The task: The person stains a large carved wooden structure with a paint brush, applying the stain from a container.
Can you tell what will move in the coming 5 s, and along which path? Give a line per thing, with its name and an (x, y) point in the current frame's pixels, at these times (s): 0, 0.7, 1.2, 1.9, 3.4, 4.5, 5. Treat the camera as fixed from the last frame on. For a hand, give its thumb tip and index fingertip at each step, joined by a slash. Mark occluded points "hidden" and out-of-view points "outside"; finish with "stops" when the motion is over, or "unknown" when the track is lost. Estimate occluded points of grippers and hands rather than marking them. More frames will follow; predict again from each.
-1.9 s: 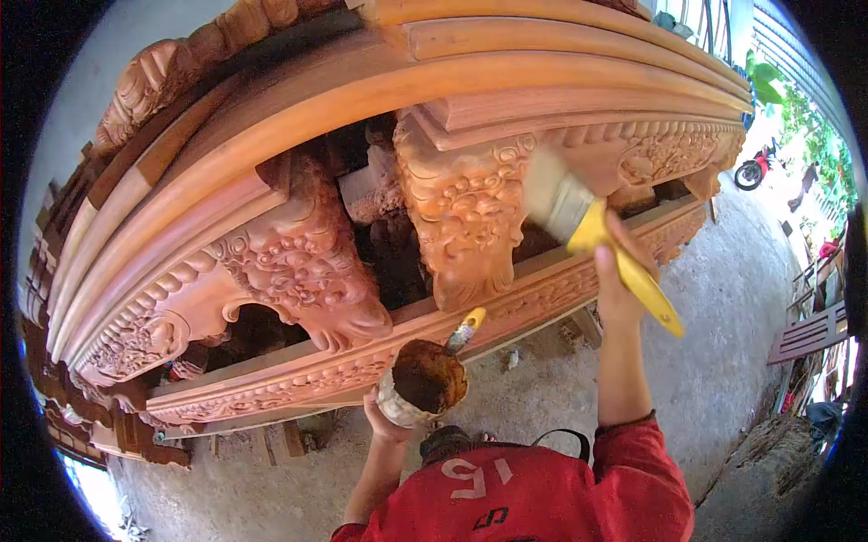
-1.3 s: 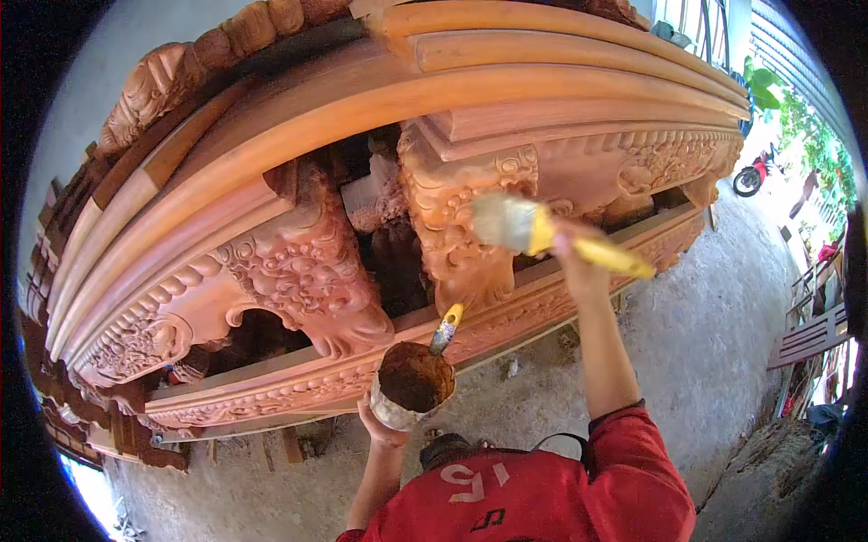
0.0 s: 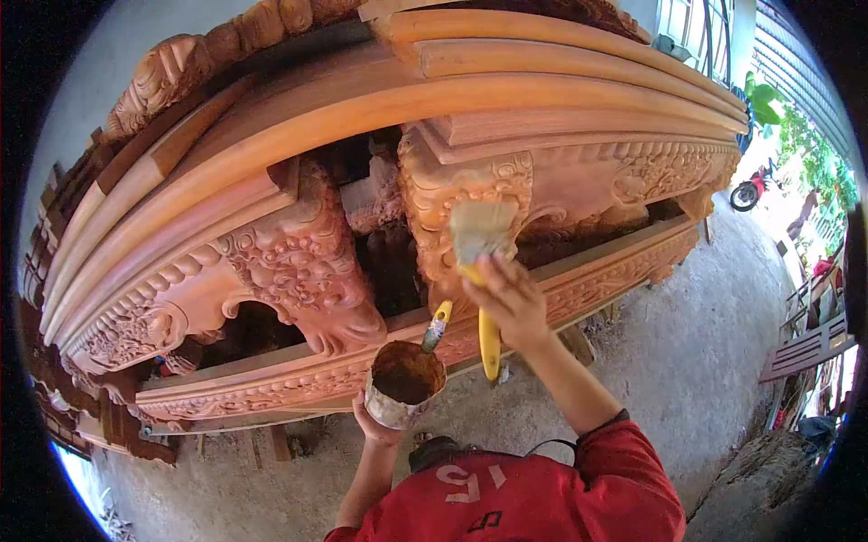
wide paint brush with yellow handle: (484, 282) (502, 305) (545, 287) (566, 282) (690, 217) (712, 185) (660, 200)
round container of brown stain: (404, 383) (401, 388) (396, 388) (404, 387) hidden (522, 340) (541, 324)
right hand: (483, 299)/(468, 282) (494, 307)/(493, 291) (528, 285)/(528, 266) (564, 288)/(564, 265) (685, 205)/(691, 202) (705, 182)/(708, 178) (658, 210)/(659, 203)

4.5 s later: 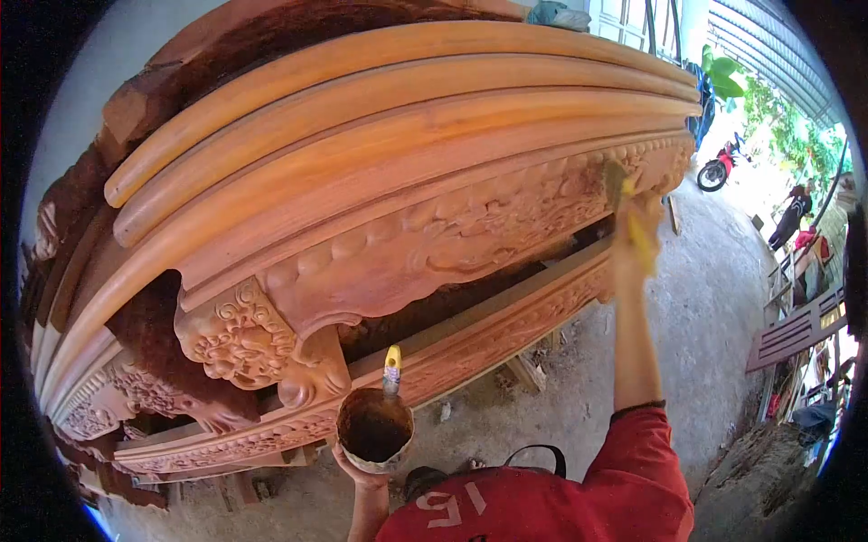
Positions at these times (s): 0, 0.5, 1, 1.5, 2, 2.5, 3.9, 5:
wide paint brush with yellow handle: (631, 214) (494, 282) (588, 243) (487, 305) (364, 414) (290, 465) (171, 444) (213, 388)
round container of brown stain: (374, 430) (375, 423) (358, 431) (353, 428) (341, 456) (301, 489) (209, 499) (223, 483)
left hand: (331, 442)/(354, 414) (336, 442)/(356, 411) (320, 448)/(339, 419) (310, 448)/(331, 414) (307, 471)/(317, 442) (278, 510)/(280, 483) (196, 518)/(197, 496) (201, 494)/(209, 473)
right hand: (618, 211)/(624, 203) (489, 299)/(487, 290) (586, 246)/(585, 236) (491, 316)/(477, 301) (361, 422)/(354, 412) (287, 469)/(280, 459) (182, 451)/(162, 439) (220, 406)/(216, 394)

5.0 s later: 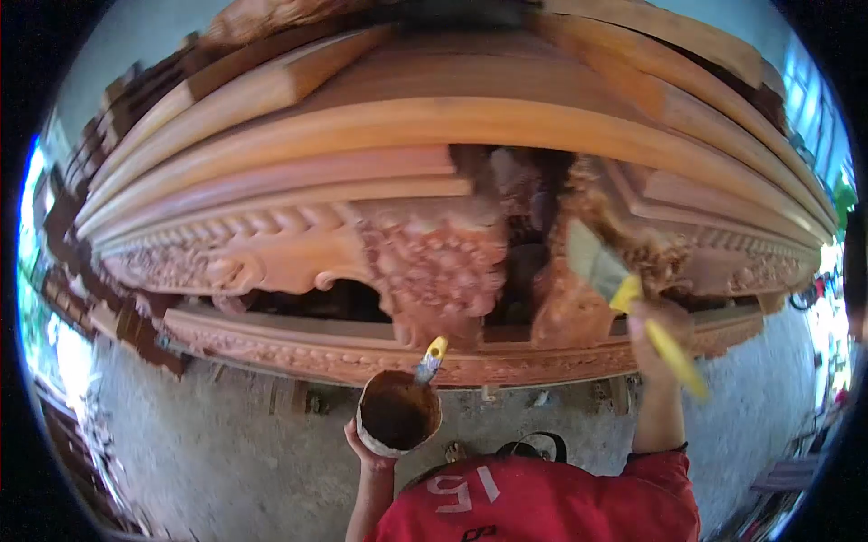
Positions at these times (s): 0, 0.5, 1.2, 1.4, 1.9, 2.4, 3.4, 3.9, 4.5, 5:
wide paint brush with yellow handle: (635, 304) (650, 339) (778, 309) (772, 305) (747, 320) (785, 315) (760, 313) (781, 311) (769, 322) (757, 303)
round container of brown stain: (399, 412) (450, 401) (532, 416) (568, 418) (607, 413) (609, 408) (615, 395) (652, 388) (637, 384) (612, 395)
left hand: (351, 420)/(377, 394) (406, 406)/(432, 384) (497, 436)/(515, 396) (538, 435)/(556, 399) (585, 422)/(598, 390) (588, 420)/(599, 387) (598, 405)/(604, 374) (639, 396)/(645, 365) (618, 388)/(621, 366) (579, 413)/(594, 381)
right hand: (633, 325)/(635, 311) (640, 348)/(648, 341) (779, 305)/(779, 300) (767, 302)/(770, 297) (739, 333)/(749, 320) (782, 316)/(786, 305) (757, 312)/(757, 307) (785, 310)/(782, 305) (773, 323)/(771, 320) (754, 314)/(760, 301)

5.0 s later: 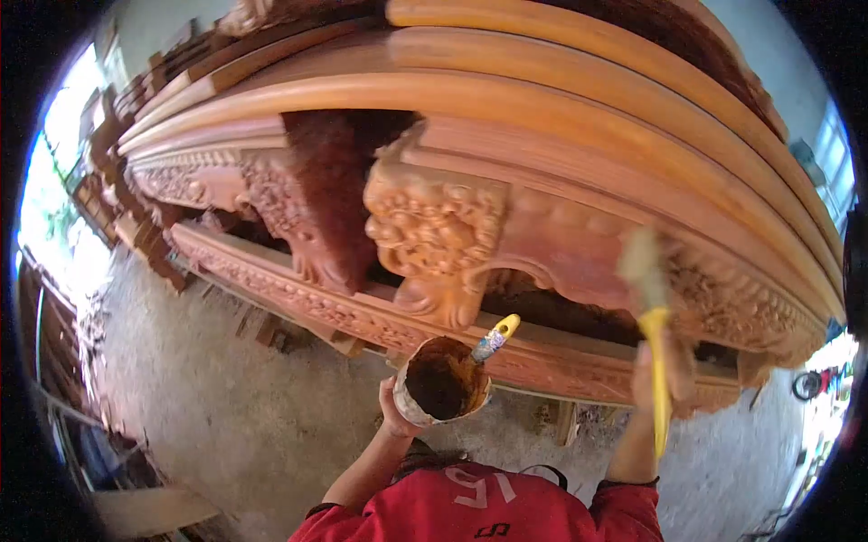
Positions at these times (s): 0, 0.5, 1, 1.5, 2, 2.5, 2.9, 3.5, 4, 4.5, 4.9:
wide paint brush with yellow handle: (654, 332) (424, 316) (269, 253) (337, 203) (382, 192) (766, 311) (815, 340) (782, 345) (764, 359) (780, 383) (710, 398)
round container of brown stain: (442, 381) (333, 360) (240, 335) (237, 335) (259, 343) (350, 394) (433, 428) (503, 433) (502, 418) (551, 423) (532, 401)
left hand: (391, 376)/(429, 358) (286, 362)/(319, 340) (211, 341)/(235, 320) (210, 342)/(230, 326) (226, 341)/(255, 326) (311, 392)/(337, 384) (394, 449)/(417, 427) (459, 448)/(487, 418) (467, 408)/(502, 388) (525, 414)/(557, 391) (504, 393)/(532, 379)
right hand: (646, 347)/(658, 329) (430, 332)/(417, 316) (272, 263)/(258, 249) (322, 213)/(350, 194) (376, 198)/(380, 186) (775, 313)/(775, 305) (812, 331)/(817, 324) (785, 349)/(782, 337) (755, 355)/(762, 349) (779, 376)/(780, 371) (712, 396)/(708, 383)

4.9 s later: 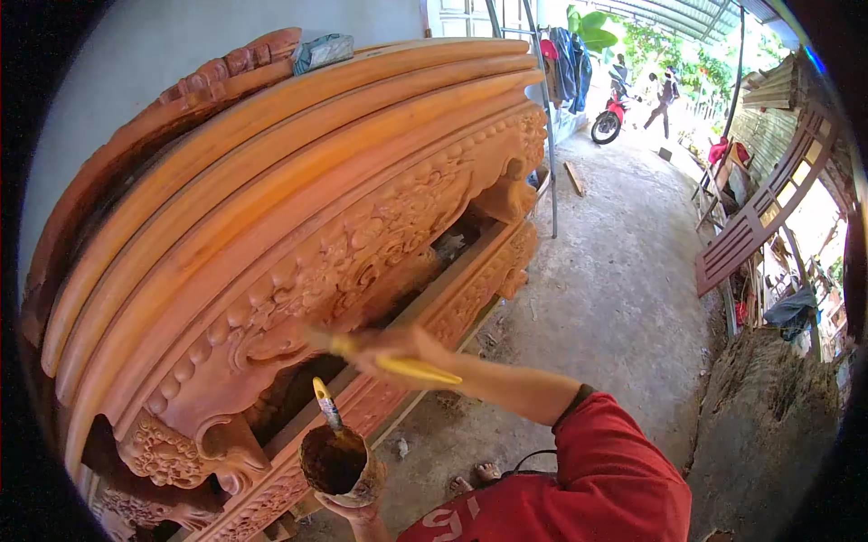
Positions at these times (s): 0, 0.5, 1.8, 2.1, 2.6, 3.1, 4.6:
wide paint brush with yellow handle: (380, 358) (385, 425) (479, 210) (553, 169) (571, 149) (581, 142) (576, 154)
round container of brown stain: (339, 465) (370, 465) hidden hidden hidden hidden (529, 271)
right hand: (374, 358)/(362, 352) (370, 449)/(365, 444) (481, 211)/(466, 205) (554, 167)/(552, 164) (567, 144)/(564, 141) (580, 141)/(578, 139) (578, 158)/(573, 153)

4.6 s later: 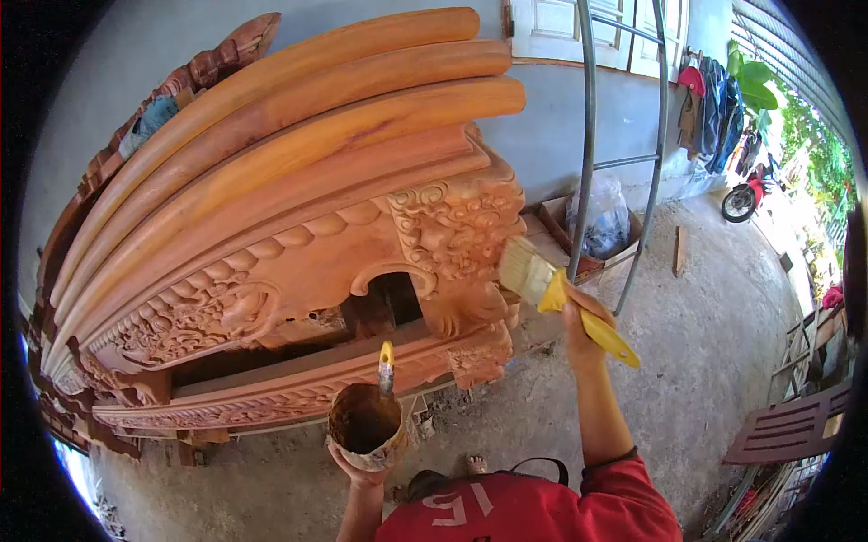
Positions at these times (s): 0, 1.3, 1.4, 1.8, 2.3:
wide paint brush with yellow handle: (564, 297) (560, 296) (543, 303) (528, 314) (544, 329)
round container of brown stain: (368, 424) (377, 415) (377, 415) (377, 405) (367, 409)
left hand: (331, 443)/(348, 414) (342, 429)/(357, 405) (343, 430)/(358, 406) (342, 421)/(362, 394) (333, 427)/(355, 399)
right hand: (561, 307)/(561, 290) (556, 291)/(555, 285) (534, 305)/(535, 297) (524, 315)/(521, 306) (536, 329)/(535, 320)

